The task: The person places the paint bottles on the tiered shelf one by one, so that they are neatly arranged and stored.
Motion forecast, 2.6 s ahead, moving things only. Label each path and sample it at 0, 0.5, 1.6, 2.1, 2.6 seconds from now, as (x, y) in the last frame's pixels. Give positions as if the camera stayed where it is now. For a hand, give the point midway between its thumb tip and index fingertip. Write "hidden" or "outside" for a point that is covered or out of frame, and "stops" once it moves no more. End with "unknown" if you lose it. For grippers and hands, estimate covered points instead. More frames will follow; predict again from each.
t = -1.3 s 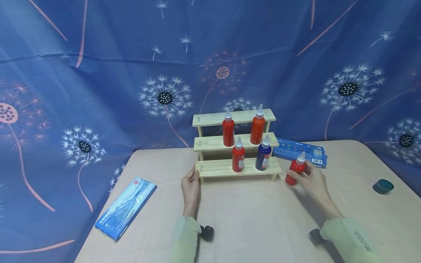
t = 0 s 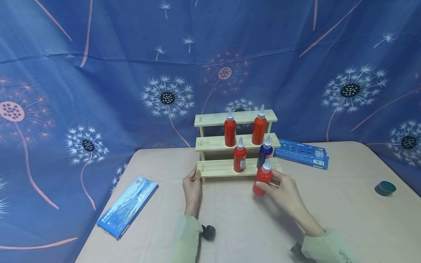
red paint bottle with white nozzle: (263, 179) (239, 180) (218, 158) (215, 157) (214, 157)
right hand: (265, 178) (240, 178) (218, 156) (216, 155) (215, 155)

